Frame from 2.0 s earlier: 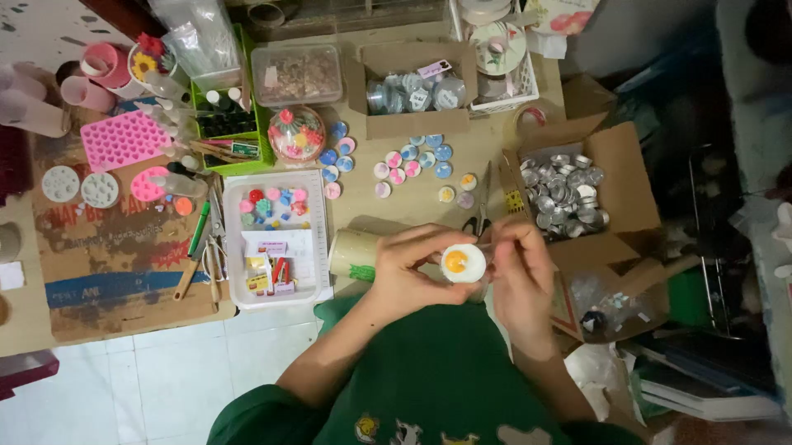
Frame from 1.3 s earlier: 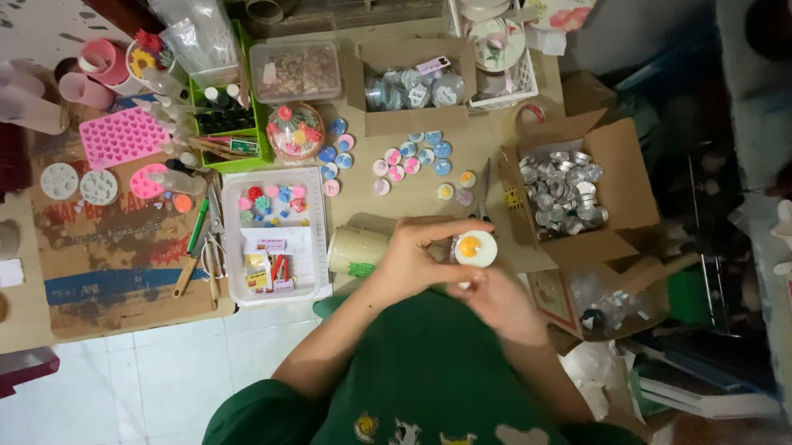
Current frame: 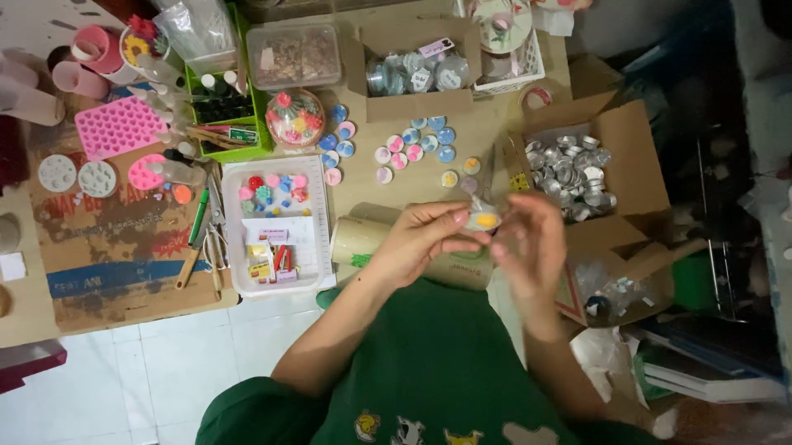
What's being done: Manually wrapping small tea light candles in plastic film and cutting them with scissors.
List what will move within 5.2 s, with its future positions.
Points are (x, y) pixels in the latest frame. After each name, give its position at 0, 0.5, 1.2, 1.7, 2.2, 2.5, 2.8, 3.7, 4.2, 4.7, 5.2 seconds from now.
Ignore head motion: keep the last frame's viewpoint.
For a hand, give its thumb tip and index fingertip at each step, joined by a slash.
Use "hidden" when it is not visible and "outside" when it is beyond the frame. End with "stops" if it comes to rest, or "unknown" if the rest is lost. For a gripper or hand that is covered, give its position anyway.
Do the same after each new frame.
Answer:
yellow and white tea light candle: (484, 220) (481, 235) (483, 248) (452, 214) (463, 167) (469, 158) (467, 150) stops
roll of plastic film with green print: (411, 253) (411, 253) (411, 253) (411, 253) (411, 253) (411, 253) (413, 248) (400, 255) (390, 245) (391, 233) (390, 225)
left hand: (463, 214)/(479, 208) (468, 227)/(480, 225) (469, 243)/(478, 209) (445, 203)/(449, 205) (418, 181)/(429, 178) (340, 208)/(348, 199) (341, 240)/(324, 231) (332, 225)/(315, 220) (443, 256)/(440, 229) (454, 266)/(456, 264) (460, 262)/(456, 269)
right hand: (487, 236)/(515, 191) (490, 221)/(489, 226) (486, 224)/(474, 224) (446, 234)/(457, 199) (452, 177)/(462, 167) (459, 165)/(472, 163) (477, 222)/(482, 227) (451, 270)/(457, 258) (462, 254)/(461, 255) (442, 187)/(445, 175) (416, 163)/(417, 145)

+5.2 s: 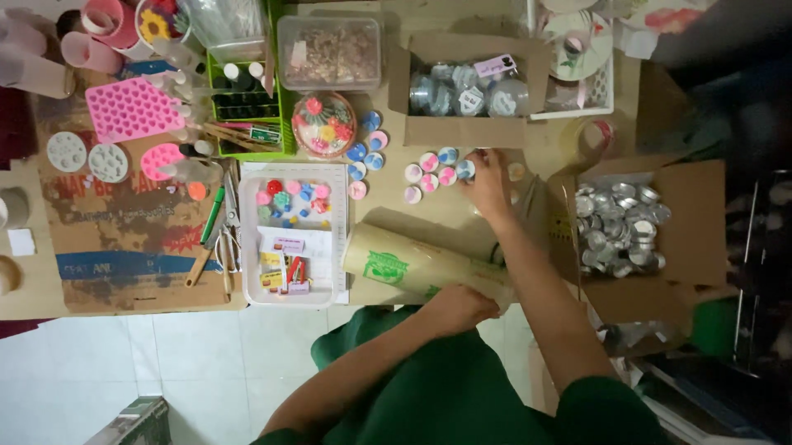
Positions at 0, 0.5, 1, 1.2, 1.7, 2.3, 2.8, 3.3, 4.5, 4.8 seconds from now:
blue and white tea light candle: (465, 169) (514, 271) (497, 278) (497, 277) (498, 279) (503, 296) (496, 288) (489, 280) (495, 275) (497, 276)
roll of plastic film with green print: (428, 268) (442, 276) (457, 289) (454, 287) (448, 281) (435, 267) (437, 265) (441, 270) stops
black-handled scissors: (517, 220) (517, 220) (517, 220) (517, 220) (517, 220) (517, 220) (517, 220) (517, 220) (537, 358) (523, 349)
left hand: (495, 311)/(489, 314) (498, 306)/(494, 301) (519, 279)/(514, 272) (518, 277)/(519, 274) (516, 261)/(515, 258) (501, 270)/(496, 262) (504, 262)/(506, 251) (491, 270)/(486, 265) (503, 261)/(496, 262) (503, 265)/(498, 264)
right hand: (460, 179)/(465, 160) (517, 282)/(517, 253) (509, 282)/(500, 264) (496, 288)/(503, 262) (486, 287)/(508, 260) (493, 293)/(505, 277) (491, 295)/(503, 280) (532, 264)/(532, 257) (540, 380)/(556, 371) (525, 373)/(544, 355)

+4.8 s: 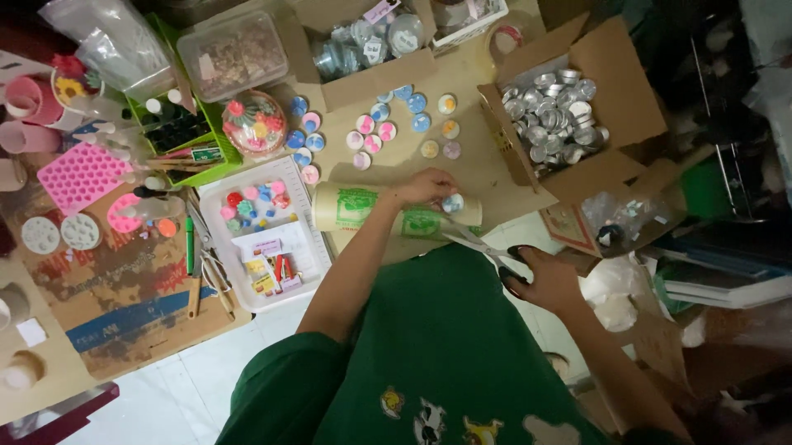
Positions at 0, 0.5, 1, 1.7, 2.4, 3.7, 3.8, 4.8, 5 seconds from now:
blue and white tea light candle: (453, 203) (451, 201) (448, 189) (438, 169) (449, 179) (441, 209) (445, 211) (463, 213) (453, 216)
black-handled scissors: (491, 253) (472, 243) (470, 238) (492, 170) (499, 167) stops
left hand: (456, 192)/(454, 195) (452, 186)/(454, 186) (445, 175)/(442, 172) (418, 159)/(427, 164) (426, 167)/(437, 164) (471, 235)/(452, 184) (472, 237)/(454, 186) (484, 234)/(472, 194) (467, 229)/(467, 189)
right hand: (507, 279)/(519, 257) (486, 263)/(493, 248) (487, 262)/(491, 242) (502, 193)/(509, 196) (472, 171)/(472, 169) (476, 211)/(476, 201) (471, 210)/(474, 205) (473, 212)/(467, 202) (463, 211)/(466, 214)

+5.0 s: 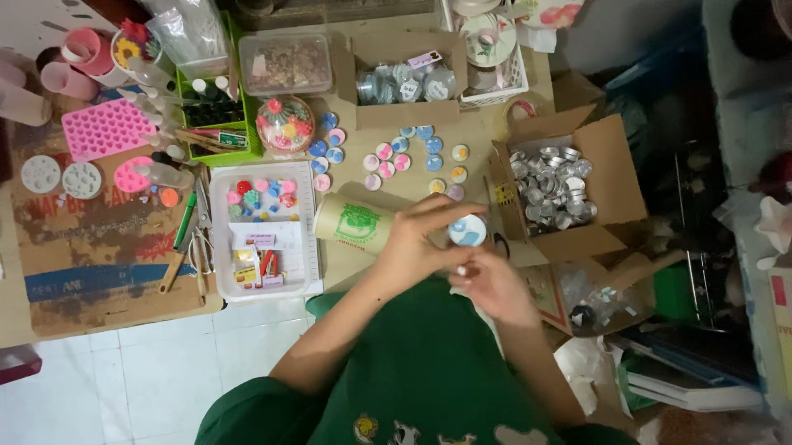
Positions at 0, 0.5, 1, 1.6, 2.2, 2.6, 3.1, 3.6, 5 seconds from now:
blue and white tea light candle: (467, 231) (490, 231) (479, 226) (479, 250) (471, 250) (441, 232) (479, 173) (471, 170) (471, 170)
roll of plastic film with green print: (395, 237) (395, 237) (395, 237) (395, 237) (395, 237) (395, 237) (395, 237) (406, 244) (409, 255)
left hand: (472, 250)/(481, 213) (486, 267)/(495, 195) (462, 213)/(481, 224) (460, 240)/(485, 239) (459, 238)/(476, 236) (439, 220)/(436, 223) (355, 208)/(364, 206) (332, 211)/(327, 209) (341, 253)/(337, 249)
right hand: (464, 243)/(466, 247) (506, 227)/(498, 224) (492, 242)/(497, 240) (492, 211)/(495, 210) (483, 231)/(472, 233) (430, 245)/(441, 219) (469, 169)/(481, 177) (486, 227)/(493, 231) (366, 234)/(371, 230)

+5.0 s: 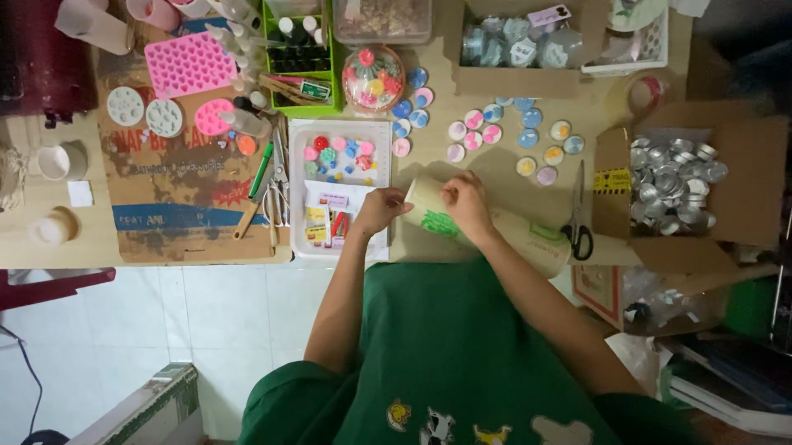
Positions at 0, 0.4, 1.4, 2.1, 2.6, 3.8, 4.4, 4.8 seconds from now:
pink and white tea light candle: (491, 133) (491, 133) (486, 134) (420, 170) (417, 184) (427, 190) (429, 199) (430, 199)
roll of plastic film with green print: (486, 226) (486, 224) (478, 195) (472, 196) (473, 198) (487, 215) (482, 210) (482, 210)
left hand: (410, 209)/(406, 203) (428, 203)/(431, 181) (423, 210)/(429, 213) (410, 182)/(417, 183) (405, 170)/(414, 169) (425, 170)/(429, 165) (428, 187)/(428, 189) (431, 185)/(432, 192)
right hand: (440, 193)/(446, 190) (445, 194)/(450, 196) (477, 148)/(490, 129) (429, 177)/(412, 163) (429, 198)/(413, 177) (430, 200)/(422, 179) (429, 209)/(440, 181) (559, 259)/(571, 247)

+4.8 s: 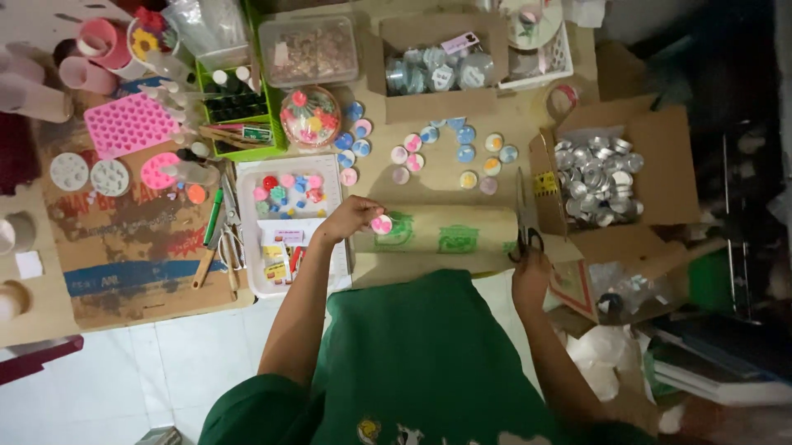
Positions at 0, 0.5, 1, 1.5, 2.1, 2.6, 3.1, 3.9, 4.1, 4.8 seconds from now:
pink and white tea light candle: (381, 224) (378, 216) (379, 211) (376, 211) (375, 211) (376, 205) (385, 199) (436, 208) (435, 212) (441, 247)
black-handled scissors: (525, 225) (529, 274) (435, 276) (433, 247) (436, 241) (406, 235) (520, 245) (508, 241) stops
left hand: (382, 210)/(384, 216) (378, 201)/(380, 207) (373, 197)/(378, 201) (372, 195)/(378, 200) (371, 194)/(377, 200) (373, 190)/(377, 193) (368, 186)/(380, 188) (416, 193)/(429, 193) (413, 196)/(429, 194) (465, 276)/(453, 242)
right hand: (517, 260)/(526, 247) (526, 297)/(536, 306) (462, 275)/(442, 304) (431, 262)/(439, 282) (471, 258)/(474, 242) (432, 248)/(439, 229) (515, 260)/(530, 257) (468, 224)/(453, 223) (453, 220)/(454, 223) (458, 242)/(462, 243)

